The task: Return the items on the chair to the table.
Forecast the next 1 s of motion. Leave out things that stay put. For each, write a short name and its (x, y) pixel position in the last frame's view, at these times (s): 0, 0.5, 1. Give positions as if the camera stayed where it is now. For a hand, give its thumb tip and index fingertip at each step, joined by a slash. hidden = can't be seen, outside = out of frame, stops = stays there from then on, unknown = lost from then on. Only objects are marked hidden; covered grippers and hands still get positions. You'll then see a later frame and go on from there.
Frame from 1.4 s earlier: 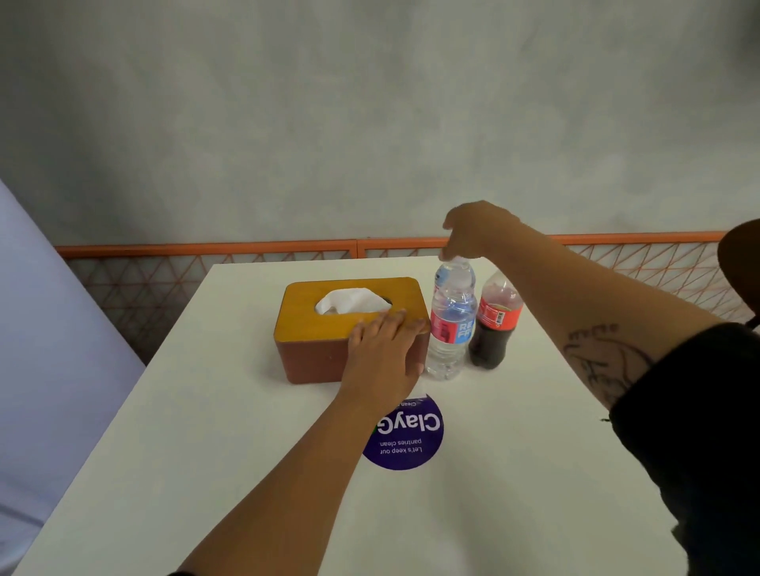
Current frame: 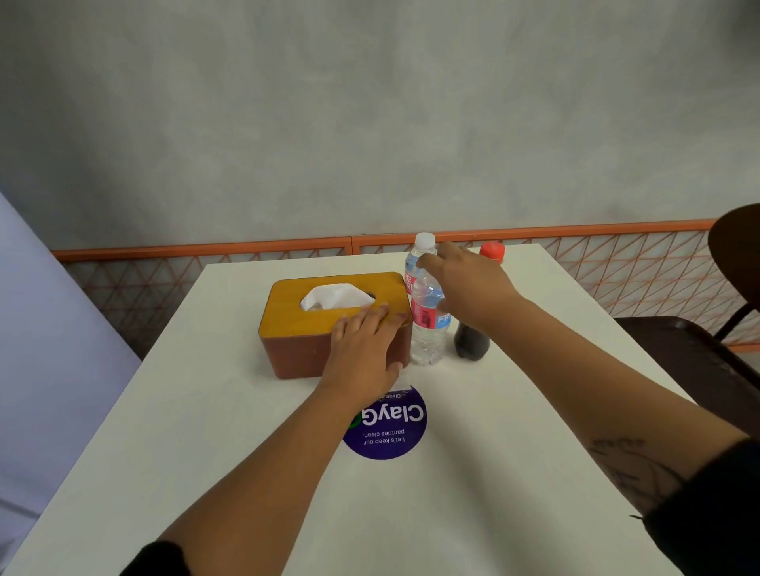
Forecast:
cola bottle with red cap: (477, 321) (477, 321) (475, 296)
right hand: (441, 301)/(419, 254) (497, 253)/(520, 207) (462, 335)/(483, 306)

